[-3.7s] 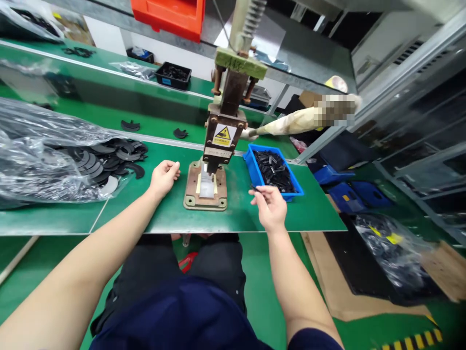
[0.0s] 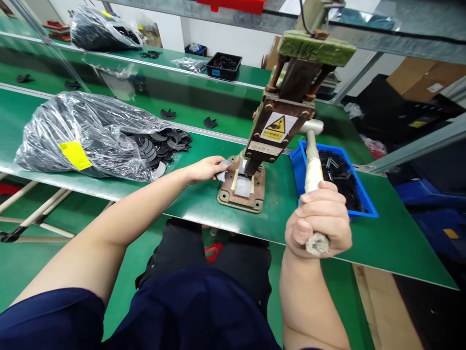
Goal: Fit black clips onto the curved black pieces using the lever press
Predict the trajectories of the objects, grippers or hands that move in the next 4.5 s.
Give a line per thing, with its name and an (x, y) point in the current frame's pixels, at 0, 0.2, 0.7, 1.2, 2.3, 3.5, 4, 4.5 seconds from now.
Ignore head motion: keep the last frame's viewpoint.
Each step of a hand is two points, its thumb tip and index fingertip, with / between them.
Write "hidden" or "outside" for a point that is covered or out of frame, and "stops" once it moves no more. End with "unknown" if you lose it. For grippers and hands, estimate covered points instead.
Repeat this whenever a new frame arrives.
curved black piece: (222, 170) (236, 173) (241, 174) hidden (241, 177) (238, 175) stops
curved black piece: hidden hidden hidden hidden hidden hidden (166, 165) (197, 167)
left hand: (233, 166)/(225, 169) (245, 169)/(232, 169) (247, 174)/(237, 171) unknown

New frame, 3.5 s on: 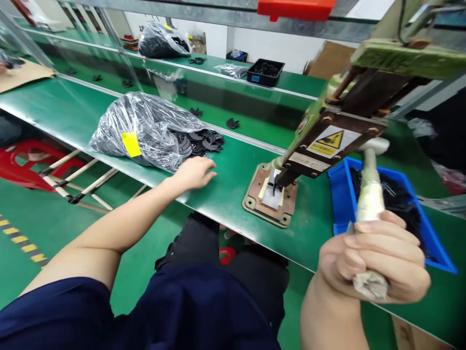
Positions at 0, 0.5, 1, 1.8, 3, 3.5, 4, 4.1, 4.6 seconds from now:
tape-wrapped press lever: (370, 199) (369, 201) (368, 202) (368, 202) (370, 201) (372, 200) outside outside outside
small black clip: (275, 188) (275, 188) (275, 188) (275, 188) (275, 188) (275, 188) (273, 188) (268, 190) (266, 225)
curved black piece: (274, 186) (274, 186) (274, 186) (274, 186) (274, 186) (274, 186) (270, 189) (264, 191) (261, 229)
curved black piece: hidden (199, 164) (229, 171) (232, 176) (266, 182) (266, 182) (265, 184) (259, 187) (254, 214)
left hand: (217, 175)/(215, 170) (201, 172)/(200, 163) (229, 173)/(224, 168) (230, 183)/(228, 180) (275, 183)/(264, 182) (276, 184)/(265, 184) (272, 181)/(264, 184) (269, 184)/(258, 187) (266, 219)/(252, 218)
right hand: (346, 255)/(359, 258) (346, 252)/(353, 260) (346, 253)/(356, 260) (352, 255)/(356, 260) (356, 255)/(355, 259) (357, 254)/(358, 259) outside (387, 200)/(441, 180) (258, 225)/(261, 222)

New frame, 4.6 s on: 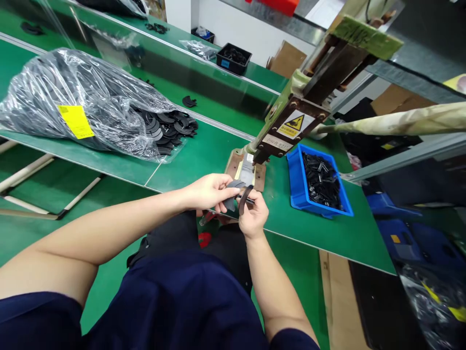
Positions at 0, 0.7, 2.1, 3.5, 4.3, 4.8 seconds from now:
small black clip: (245, 197) (249, 199) (182, 91) stops
curved black piece: (245, 197) (249, 198) (182, 91) stops
curved black piece: (234, 190) (239, 205) (182, 91) stops
small black clip: hidden hidden hidden (320, 190) (238, 210) (243, 203)
left hand: (246, 191)/(233, 194) (243, 197)/(231, 202) (231, 115)/(227, 119) (218, 146)/(214, 146) (234, 214)/(240, 207) (245, 205)/(239, 199)
right hand: (238, 199)/(239, 196) (241, 210)/(241, 205) (278, 202)/(277, 200) (327, 190)/(324, 189) (245, 213)/(246, 208) (250, 208)/(248, 201)

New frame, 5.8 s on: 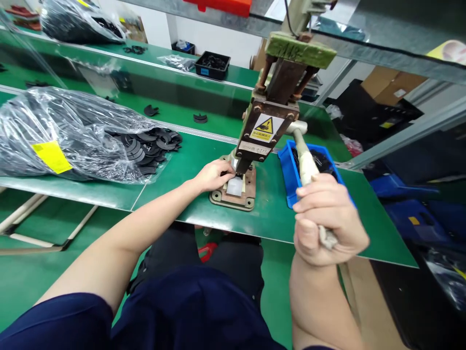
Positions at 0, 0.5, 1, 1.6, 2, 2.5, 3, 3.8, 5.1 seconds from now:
tape-wrapped press lever: (309, 170) (297, 167) (298, 166) (298, 172) (300, 171) (299, 171) (301, 170) (297, 166) (296, 170)
curved black piece: hidden hidden (165, 134) (219, 170) (230, 173) (231, 175) (229, 176) (234, 175) (234, 175)
curved black piece: hidden hidden hidden hidden hidden hidden hidden (169, 134) (226, 170)
left hand: (233, 175)/(234, 176) (185, 160)/(187, 157) (163, 150)/(169, 141) (227, 168)/(215, 167) (240, 175)/(230, 170) (239, 176)/(233, 172) (241, 177)/(236, 175) (168, 138)/(172, 130) (231, 169)/(223, 170)
right hand: (299, 218)/(297, 217) (282, 215)/(286, 221) (280, 207)/(284, 208) (284, 208)/(285, 212) (286, 207)/(287, 211) (285, 207)/(288, 211) (286, 208)/(288, 212) (285, 206)/(292, 210) (286, 207)/(288, 209)

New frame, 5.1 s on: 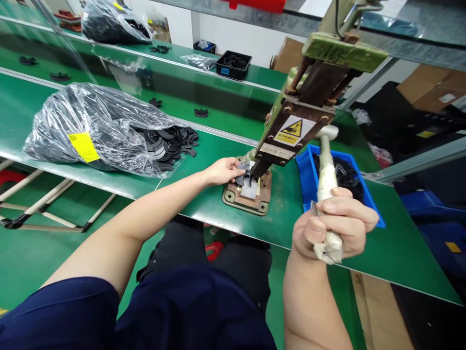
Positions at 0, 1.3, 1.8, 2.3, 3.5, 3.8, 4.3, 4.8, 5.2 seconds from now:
tape-wrapped press lever: (328, 180) (325, 178) (324, 176) (414, 121) (430, 120) stops
small black clip: (251, 178) (251, 178) (251, 178) (246, 178) (244, 207) (243, 207) (246, 207) (247, 204) (242, 209)
curved black piece: (250, 179) (250, 179) (250, 179) (246, 178) (242, 205) (238, 210) (242, 202) (247, 200) (237, 214)
curved black piece: (242, 172) (242, 172) (242, 174) (236, 176) (233, 203) (230, 211) (237, 209) (242, 205) (234, 216)
left hand: (247, 171)/(239, 171) (251, 174)/(240, 172) (251, 175)/(242, 174) (247, 173)/(235, 174) (246, 205)/(237, 199) (245, 197)/(239, 200) (245, 198)/(229, 201) (247, 204)/(232, 212) (246, 205)/(234, 203)
right hand: (313, 218)/(314, 221) (313, 219)/(316, 224) (317, 217)/(314, 223) (408, 157)/outside (242, 216)/(241, 210) (243, 216)/(243, 210) (244, 215)/(244, 208) (244, 215)/(243, 211) (245, 220)/(244, 214)

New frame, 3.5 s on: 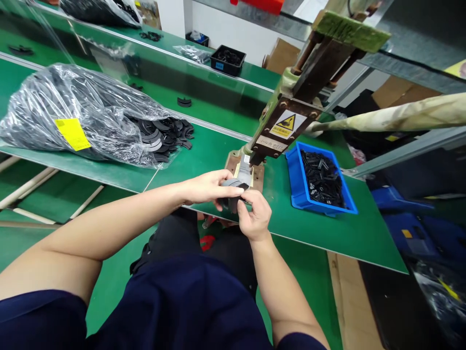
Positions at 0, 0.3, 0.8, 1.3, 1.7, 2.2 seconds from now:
small black clip: (242, 194) (241, 195) (243, 195) (244, 193) (240, 198) (214, 148)
curved black piece: (240, 193) (236, 197) (240, 190) (244, 189) (235, 201) (215, 149)
curved black piece: (232, 191) (229, 198) (235, 197) (240, 193) (232, 203) (212, 147)
left hand: (246, 191)/(236, 188) (244, 184)/(237, 188) (243, 186)/(227, 189) (245, 192)/(230, 199) (244, 192)/(232, 191) (215, 143)/(210, 146)
right hand: (239, 203)/(239, 197) (241, 202)/(241, 197) (241, 202)/(241, 196) (241, 202)/(240, 199) (242, 207)/(242, 202) (266, 203)/(268, 195)

